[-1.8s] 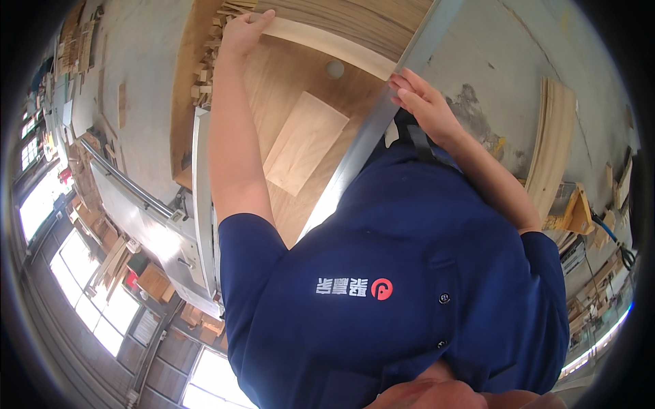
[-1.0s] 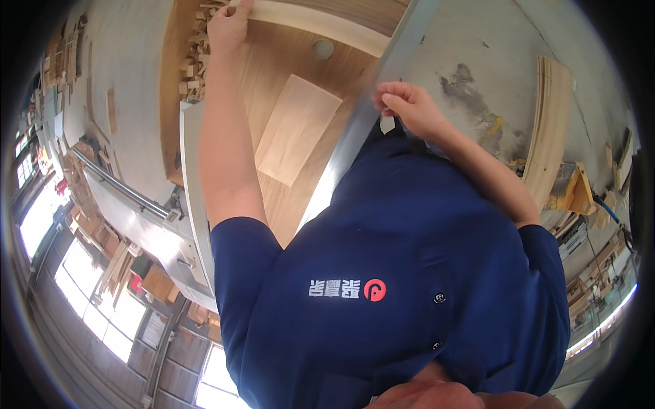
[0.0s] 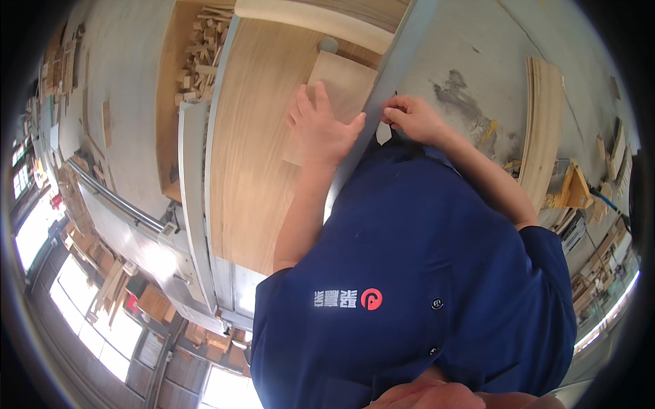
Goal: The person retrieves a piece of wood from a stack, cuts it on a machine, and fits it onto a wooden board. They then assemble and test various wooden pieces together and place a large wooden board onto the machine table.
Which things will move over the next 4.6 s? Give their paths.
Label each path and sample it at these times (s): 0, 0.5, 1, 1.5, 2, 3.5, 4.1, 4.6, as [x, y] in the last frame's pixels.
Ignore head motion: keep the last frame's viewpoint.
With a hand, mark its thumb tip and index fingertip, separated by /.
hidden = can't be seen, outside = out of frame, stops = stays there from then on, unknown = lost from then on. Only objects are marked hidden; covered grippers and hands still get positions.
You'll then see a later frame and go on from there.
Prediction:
small light wooden block: [330, 105] [342, 99] [340, 97] [338, 95] [338, 95] [341, 92] [352, 113] [336, 119]
left hand: [359, 116]/[319, 83] [367, 108]/[329, 77] [367, 105]/[328, 74] [368, 104]/[328, 73] [366, 107]/[326, 71] [357, 107]/[320, 74] [352, 120]/[350, 92] [322, 109]/[369, 101]
right hand: [387, 111]/[384, 111] [392, 92]/[386, 89] [397, 83]/[391, 66] [393, 93]/[392, 65] [390, 92]/[386, 69] [379, 85]/[367, 77] [376, 87]/[368, 76] [369, 89]/[367, 76]

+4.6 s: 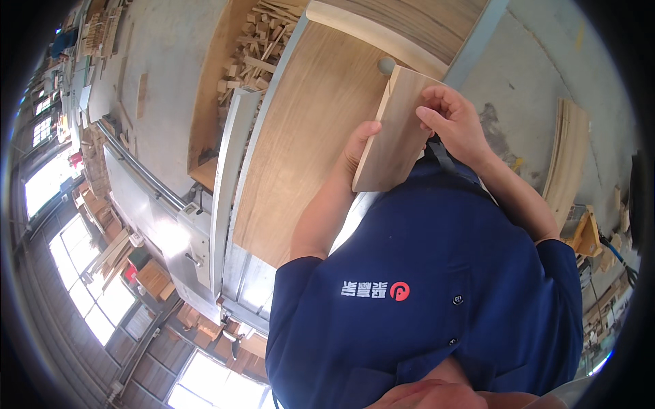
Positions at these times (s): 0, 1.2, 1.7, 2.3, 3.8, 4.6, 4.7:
small light wooden block: [395, 131] [393, 126] [364, 146] hidden [372, 311] [309, 318] [300, 316]
left hand: [379, 120]/[417, 121] [399, 156]/[371, 104] [386, 159]/[348, 130] unknown
right hand: [421, 110]/[420, 98] [426, 109]/[418, 118] [450, 120]/[442, 118] [444, 133]/[437, 130] [363, 309]/[363, 301] [279, 286]/[280, 279] [270, 283]/[269, 275]

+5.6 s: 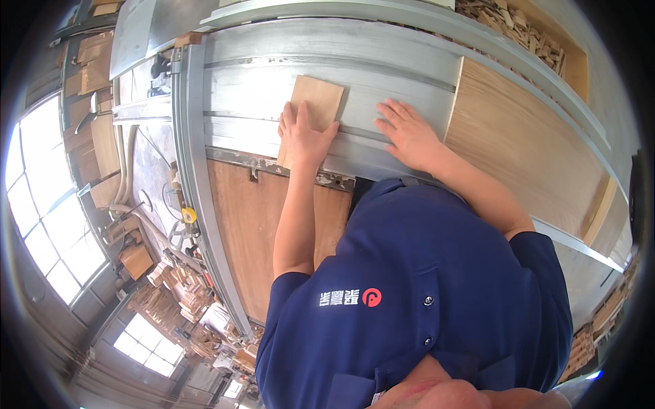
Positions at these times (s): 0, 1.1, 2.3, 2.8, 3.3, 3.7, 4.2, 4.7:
small light wooden block: [310, 121] [332, 113] [358, 129] stops
left hand: [334, 127]/[302, 103] [360, 115]/[319, 89] [323, 110]/[364, 103] [322, 109]/[365, 101] [324, 106]/[369, 100] stops

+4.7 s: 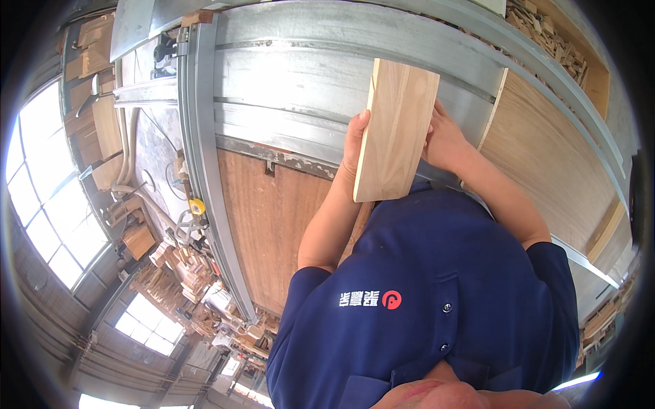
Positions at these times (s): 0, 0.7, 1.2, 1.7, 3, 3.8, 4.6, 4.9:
small light wooden block: [395, 130] [392, 127] [391, 124] hidden [318, 86] stops
right hand: [411, 132]/[400, 110] [410, 127]/[397, 109] [411, 125]/[399, 107] [406, 133]/[399, 104] [409, 136]/[395, 106] outside/[521, 11] [456, 31]/[470, 37] [442, 62]/[451, 62]

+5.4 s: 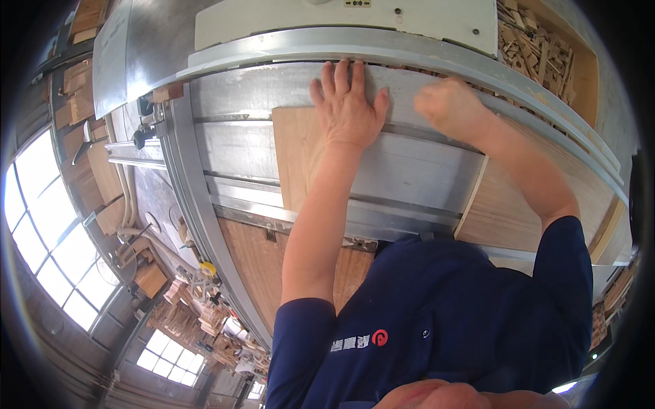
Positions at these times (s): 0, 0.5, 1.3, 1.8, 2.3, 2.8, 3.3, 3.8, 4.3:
small light wooden block: [301, 155] [301, 155] [301, 155] [301, 155] [301, 155] [325, 198] [349, 231] [392, 269] [415, 278]
left hand: [383, 92]/[356, 63] [382, 93]/[354, 64] [383, 93]/[356, 64] [383, 91]/[355, 62] [344, 162]/[310, 141] [349, 237]/[309, 229] [366, 281]/[357, 251] [391, 286]/[355, 280] [389, 296]/[379, 278]
right hand: [422, 116]/[431, 117] [420, 117]/[428, 119] [514, 14]/[520, 17] [512, 22]/[515, 24] [518, 57]/[515, 39] [378, 210]/[370, 198] [353, 238]/[350, 212] [403, 299]/[400, 276] [439, 304]/[428, 279]

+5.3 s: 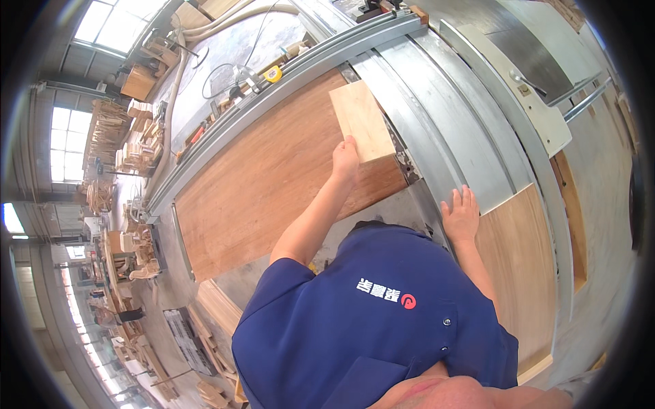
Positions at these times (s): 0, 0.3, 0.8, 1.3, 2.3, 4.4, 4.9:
small light wooden block: [361, 123] [354, 120] [270, 131] [211, 148] [206, 137] hidden hidden
wooden panel with light end rails: [538, 377] [538, 377] [538, 377] [538, 377] [538, 377] [518, 405] [519, 385]
left hand: [351, 137]/[362, 140] [338, 133]/[350, 136] [269, 145]/[278, 143] [218, 145]/[219, 144] [215, 132]/[225, 133] [473, 230]/[483, 210] [490, 260]/[502, 243]
right hand: [447, 204]/[458, 190] [449, 202]/[458, 190] [458, 203]/[465, 191] [462, 201]/[470, 188] [456, 200]/[461, 189] [491, 400]/[483, 400] [483, 376]/[481, 369]

